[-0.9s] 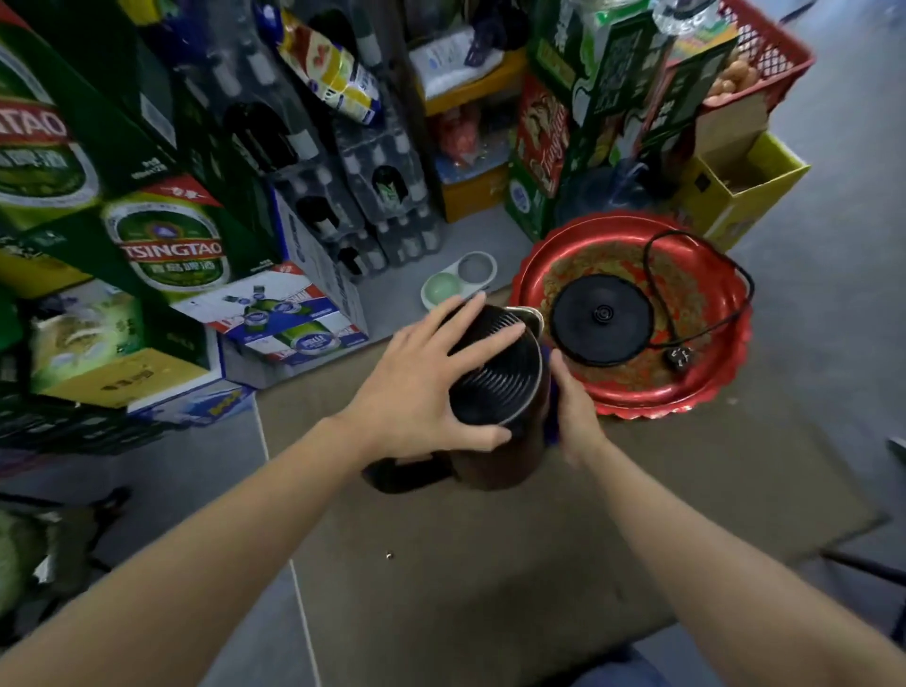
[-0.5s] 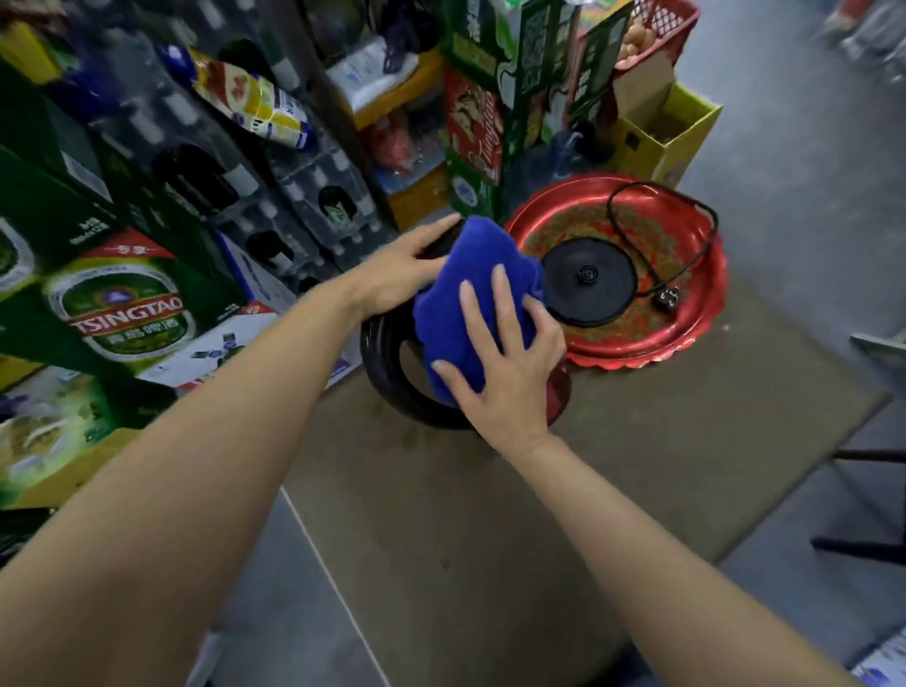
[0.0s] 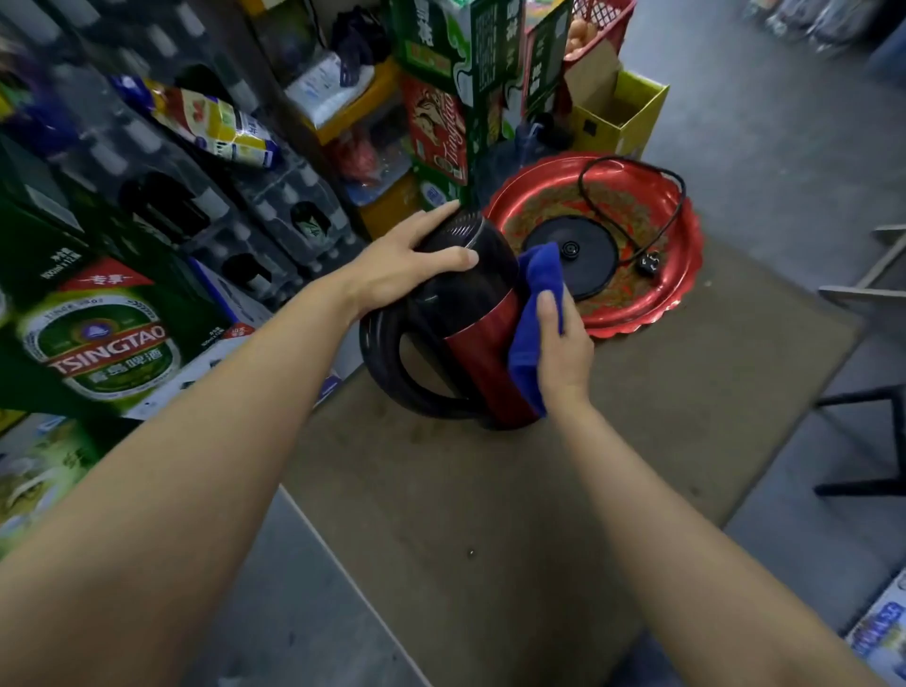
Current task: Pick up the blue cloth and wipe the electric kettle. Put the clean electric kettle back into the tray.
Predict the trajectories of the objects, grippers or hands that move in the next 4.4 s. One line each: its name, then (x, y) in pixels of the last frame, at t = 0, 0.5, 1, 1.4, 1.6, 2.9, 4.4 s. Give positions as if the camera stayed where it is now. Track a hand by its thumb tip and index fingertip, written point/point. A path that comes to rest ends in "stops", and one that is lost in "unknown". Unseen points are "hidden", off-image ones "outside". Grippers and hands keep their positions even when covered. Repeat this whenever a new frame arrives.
red and black electric kettle: (464, 323) (491, 336) (557, 379) (536, 384) (534, 376) (597, 178) (621, 178)
blue cloth: (535, 323) (521, 432) (644, 440) (641, 455) stops
left hand: (482, 258)/(468, 205) (507, 279)/(474, 211) (604, 410)/(579, 297) (531, 464)/(478, 384) (521, 445)/(479, 377) (576, 183)/(536, 145) (575, 234)/(543, 207)
right hand: (540, 291)/(549, 272) (545, 411)/(543, 403) (611, 436)/(647, 386) (564, 452)/(595, 336) (565, 437)/(590, 324) (622, 186)/(639, 113) (662, 191)/(654, 143)

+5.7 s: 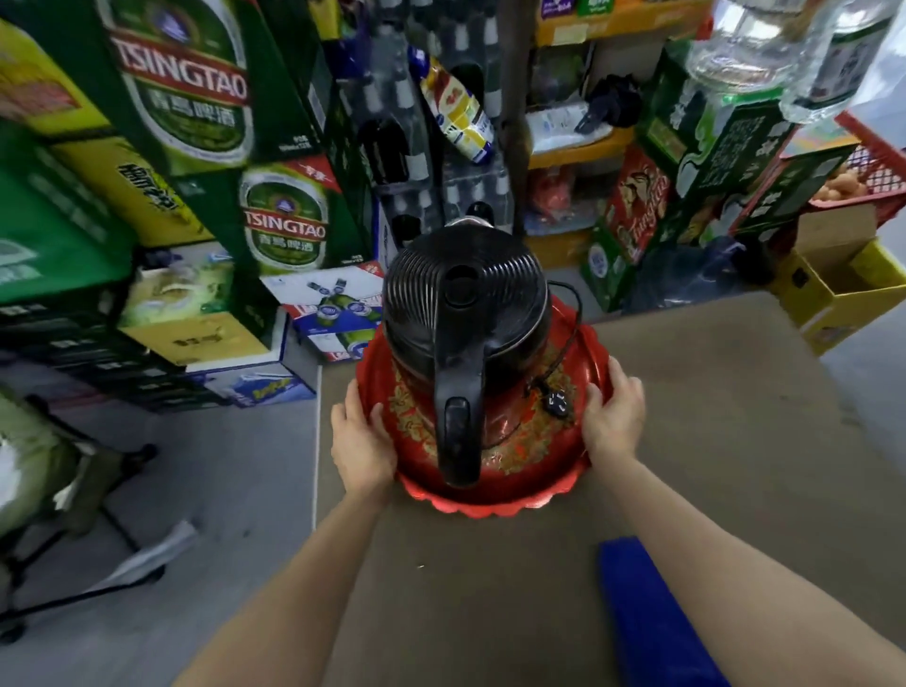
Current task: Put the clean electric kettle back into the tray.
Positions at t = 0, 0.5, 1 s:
red and black electric kettle: (466, 340) (415, 369) (420, 386)
round red scalloped tray: (481, 404) (426, 423) (430, 416)
left hand: (376, 403)/(354, 380) (334, 444)/(309, 426) (341, 459)/(311, 424)
right hand: (596, 383)/(611, 356) (526, 381)/(534, 354) (528, 400)/(531, 361)

